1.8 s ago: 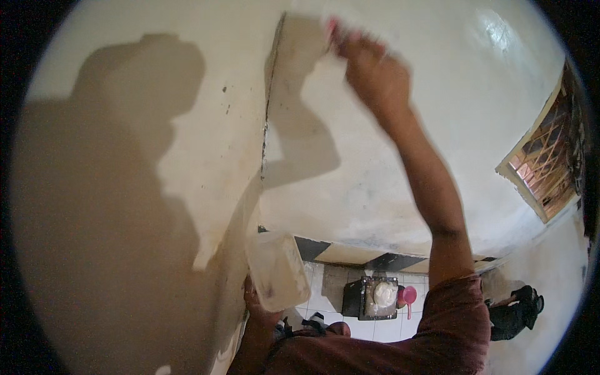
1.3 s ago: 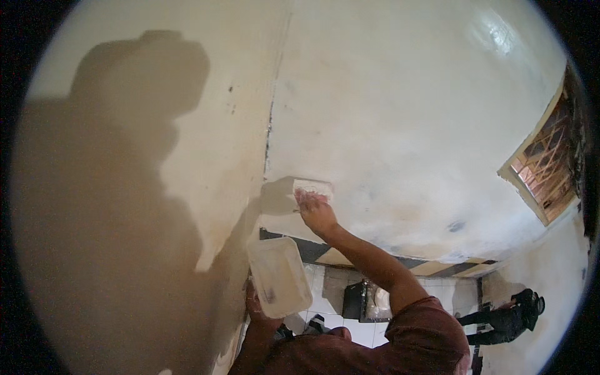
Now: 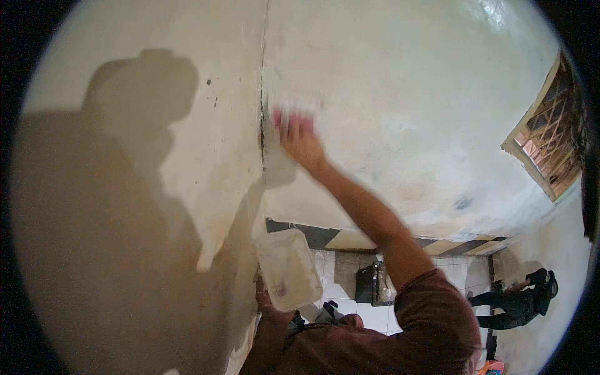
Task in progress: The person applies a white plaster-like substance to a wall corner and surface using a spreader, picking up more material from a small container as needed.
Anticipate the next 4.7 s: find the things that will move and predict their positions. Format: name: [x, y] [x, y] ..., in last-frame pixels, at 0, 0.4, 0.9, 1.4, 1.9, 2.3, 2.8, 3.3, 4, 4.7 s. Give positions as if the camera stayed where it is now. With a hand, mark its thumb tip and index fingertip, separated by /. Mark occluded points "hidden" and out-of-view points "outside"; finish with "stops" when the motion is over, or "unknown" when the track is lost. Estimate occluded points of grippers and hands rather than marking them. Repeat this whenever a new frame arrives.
red plaster spreader: [294, 113] [339, 31] [337, 188] [393, 67] [400, 52] [341, 132] outside [337, 127] [378, 106] [432, 31]
translucent rectangular plastic container: [289, 269] [289, 269] [296, 270] [295, 262] [298, 259] [298, 258] [290, 258] [287, 258] [294, 256] [304, 253]
left hand: [287, 282]/[281, 264] [261, 273]/[279, 259] [272, 273]/[285, 258] [267, 270]/[281, 254] [270, 262]/[287, 248] [299, 268]/[290, 248] [262, 263]/[278, 246] [258, 262]/[276, 244] [266, 262]/[281, 241] [275, 259]/[294, 237]
right hand: [289, 130]/[282, 112] [354, 57]/[348, 34] [328, 202]/[324, 184] [379, 88]/[382, 72] [403, 74]/[406, 65] [338, 145]/[328, 130] outside [333, 150]/[324, 126] [375, 128]/[365, 103] [422, 45]/[417, 23]

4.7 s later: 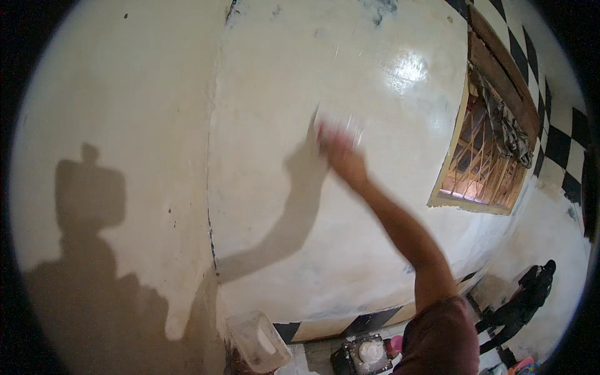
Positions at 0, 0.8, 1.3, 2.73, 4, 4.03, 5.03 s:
red plaster spreader: [338, 134] [326, 90] [354, 56] [342, 113] [286, 53] [294, 53] [350, 59]
translucent rectangular plastic container: [259, 342] [257, 340] [258, 334] [281, 327] hidden hidden [285, 315]
left hand: [234, 348]/[248, 330] [230, 347]/[244, 331] [234, 343]/[248, 328] [257, 334]/[271, 318] unknown
right hand: [333, 149]/[324, 132] [326, 105]/[319, 84] [361, 66]/[364, 68] [356, 139]/[345, 131] [301, 64]/[285, 57] [309, 66]/[294, 59] [356, 71]/[345, 63]

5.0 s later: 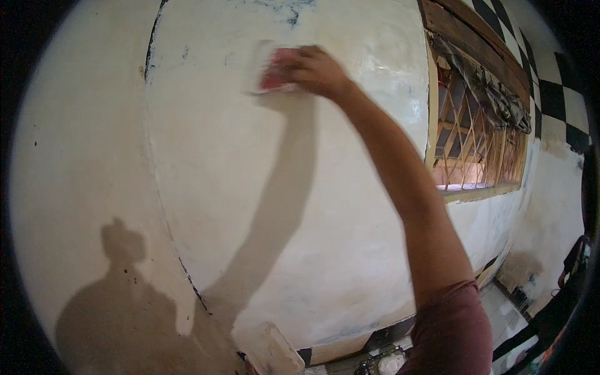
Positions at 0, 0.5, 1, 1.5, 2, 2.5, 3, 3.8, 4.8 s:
red plaster spreader: [277, 69] [219, 69] [356, 68] [324, 9] [327, 159] [335, 122] [359, 65] [362, 265] outside
translucent rectangular plastic container: [270, 351] [272, 347] [271, 350] [277, 349] [272, 350] [268, 353] [291, 353] outside outside
left hand: [289, 368]/[263, 350] [289, 366]/[261, 347] [261, 366]/[263, 349] [295, 367]/[271, 349] [250, 360]/[262, 342] [247, 362]/[259, 345] [265, 364]/[277, 346] outside outside
right hand: [289, 80]/[273, 75] [237, 76]/[222, 72] [364, 79]/[351, 67] [343, 13]/[340, 9] [339, 182]/[324, 161] [338, 140]/[329, 120] [370, 80]/[365, 73] [369, 285]/[367, 283] outside

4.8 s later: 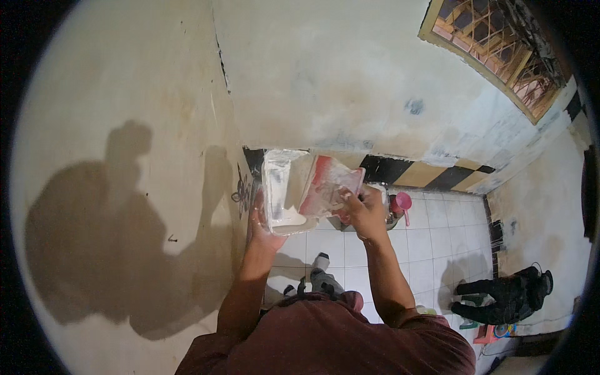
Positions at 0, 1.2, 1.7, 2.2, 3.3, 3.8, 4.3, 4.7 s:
red plaster spreader: [330, 187] [317, 216] [328, 213] [352, 180] [343, 157] [350, 141] [342, 157] [344, 143]
translucent rectangular plastic container: [289, 191] [293, 214] [295, 215] [328, 174] [294, 194] [292, 199] stops
left hand: [258, 194]/[278, 184] [265, 208]/[291, 204] [272, 211]/[300, 206] [308, 171]/[323, 167] [286, 193]/[290, 191] [281, 198]/[288, 195] unknown
right hand: [348, 192]/[344, 198] [329, 220]/[328, 227] [343, 215]/[337, 221] [361, 187]/[357, 186] [345, 160]/[343, 160] [353, 142]/[350, 143] [343, 159]/[342, 159] [345, 147]/[342, 147]

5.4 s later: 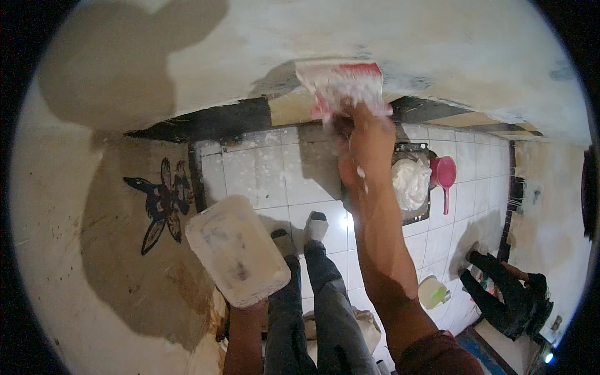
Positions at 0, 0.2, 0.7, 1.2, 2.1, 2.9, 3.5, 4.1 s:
red plaster spreader: [344, 85] [325, 118] [312, 96] [310, 74] [321, 118] [346, 116] [380, 123] [411, 117]
left hand: [214, 265]/[231, 240] [212, 264]/[229, 239] [206, 266]/[222, 243] [208, 269]/[220, 248] unknown
right hand: [353, 97]/[341, 94] [328, 126]/[321, 122] [320, 113]/[309, 113] [305, 97]/[296, 96] [325, 126]/[319, 126] [350, 120]/[340, 120] [382, 134]/[376, 133] [415, 126]/[404, 124]

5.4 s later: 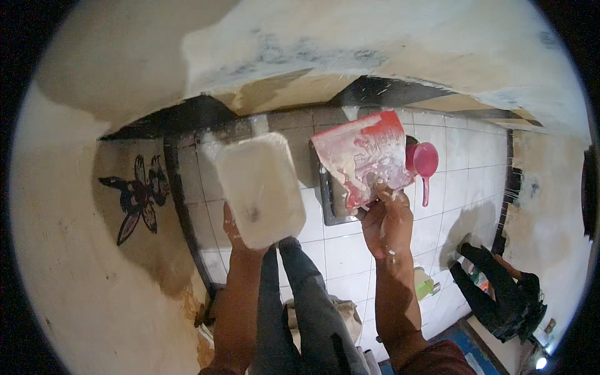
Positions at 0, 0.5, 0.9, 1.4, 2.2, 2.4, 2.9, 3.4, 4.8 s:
red plaster spreader: [364, 156] [314, 192] [310, 193] [309, 191] [322, 161] [327, 124] [327, 96] [345, 72] [346, 60]
translucent rectangular plastic container: [261, 190] [270, 191] [271, 205] [274, 209] [249, 172] [229, 160] hidden hidden [236, 229]
left hand: [226, 207]/[249, 179] [233, 191]/[261, 175] [241, 202]/[263, 190] [247, 202]/[270, 193] [211, 187]/[231, 163] [201, 189]/[218, 161] unknown
right hand: [385, 187]/[379, 183] [330, 204]/[331, 200] [324, 199]/[325, 193] [327, 198]/[319, 193] [335, 175]/[330, 174] [340, 144]/[336, 141] [330, 111]/[329, 110] [344, 73]/[340, 73] [351, 58]/[342, 57]

